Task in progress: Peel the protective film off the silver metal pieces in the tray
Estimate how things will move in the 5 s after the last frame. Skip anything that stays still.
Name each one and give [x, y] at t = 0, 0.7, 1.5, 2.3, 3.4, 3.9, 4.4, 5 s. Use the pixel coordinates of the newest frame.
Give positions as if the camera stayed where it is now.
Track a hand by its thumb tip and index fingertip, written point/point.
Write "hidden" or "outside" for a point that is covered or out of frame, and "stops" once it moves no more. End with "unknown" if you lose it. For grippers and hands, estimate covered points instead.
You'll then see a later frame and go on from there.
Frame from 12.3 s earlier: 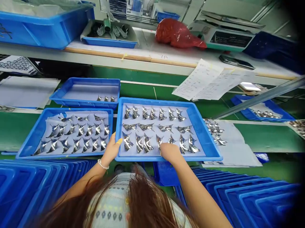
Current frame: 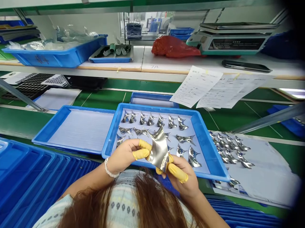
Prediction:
curved silver metal piece: [159, 149] [156, 143] [160, 142] [166, 144] [147, 140] [150, 139] [158, 137] [145, 136]
curved silver metal piece: hidden hidden [142, 147] [145, 145] [131, 139] [133, 138] [144, 151] [149, 153]
left hand: [151, 153]/[150, 154] [153, 146]/[147, 149] [144, 151]/[144, 148] [144, 149]/[143, 148] [124, 143]/[126, 138] [123, 143]/[126, 141] [143, 153]/[145, 150] [138, 142]/[139, 143]
right hand: [170, 166]/[161, 173] [164, 160]/[162, 163] [162, 150]/[160, 150] [167, 157]/[166, 155] [148, 150]/[147, 150] [150, 150]/[149, 149] [161, 145]/[159, 146] [149, 141]/[146, 145]

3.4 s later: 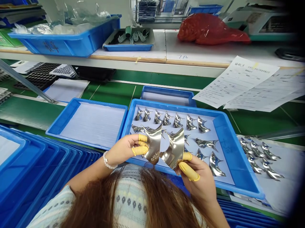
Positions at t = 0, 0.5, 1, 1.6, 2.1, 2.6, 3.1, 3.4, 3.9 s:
curved silver metal piece: [174, 148] [177, 148] [195, 149] [178, 147] [152, 137] [112, 127] [111, 135] [111, 138] [112, 140]
curved silver metal piece: [153, 144] [155, 142] [159, 153] [164, 156] [168, 158] stops
left hand: [150, 152]/[149, 145] [147, 150]/[148, 148] [159, 156]/[161, 152] [169, 154]/[168, 153] [147, 147]/[145, 148] [111, 133]/[113, 132] [113, 139]/[111, 138] [113, 138]/[111, 138] [114, 136]/[114, 134]
right hand: [177, 163]/[175, 162] [180, 163]/[178, 160] [200, 162]/[194, 160] [185, 156]/[177, 157] [171, 152]/[167, 144] [172, 154]/[172, 154] [174, 155]/[173, 153] [173, 154]/[173, 153] [176, 151]/[176, 148]

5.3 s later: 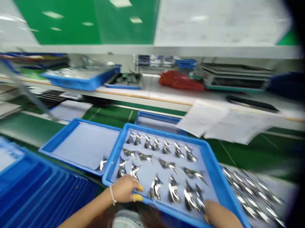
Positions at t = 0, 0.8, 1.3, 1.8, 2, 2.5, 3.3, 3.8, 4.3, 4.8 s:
blue tray of silver pieces: [167, 174] [166, 167] stops
curved silver metal piece: [200, 198] [158, 154] [174, 176] [181, 184] [179, 183] [186, 193] hidden hidden hidden hidden
curved silver metal piece: [190, 196] hidden hidden hidden hidden hidden [189, 194] [197, 192] [187, 181] [189, 183]
left hand: [143, 202]/[144, 194] [139, 159]/[141, 163] [176, 187]/[166, 188] [189, 189]/[186, 187] [192, 201]/[184, 194] [198, 206]/[187, 203] [176, 181]/[177, 179] [194, 193]/[191, 193] [186, 185]/[178, 186] [187, 190]/[179, 191]

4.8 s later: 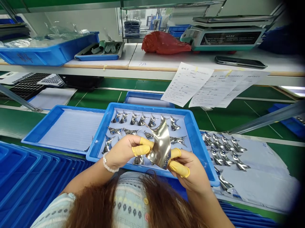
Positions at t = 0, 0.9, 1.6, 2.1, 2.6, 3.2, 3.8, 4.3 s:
curved silver metal piece: [160, 145] [157, 144] [145, 142] [125, 133] [87, 126] [100, 121] [101, 120] [102, 118]
curved silver metal piece: [134, 118] [134, 118] [134, 118] [134, 118] [134, 118] [134, 119] [133, 115] [121, 121]
left hand: [152, 149]/[150, 153] [149, 149]/[148, 151] [141, 144]/[138, 146] [117, 136]/[117, 138] [83, 126]/[86, 131] [96, 123]/[97, 126] [95, 121]/[96, 126] [96, 119]/[98, 124]
right hand: [168, 163]/[164, 164] [160, 160]/[158, 161] [149, 154]/[148, 154] [131, 142]/[130, 141] [133, 143]/[135, 142] [131, 126]/[133, 123] [129, 120]/[131, 122] [117, 128]/[121, 132]

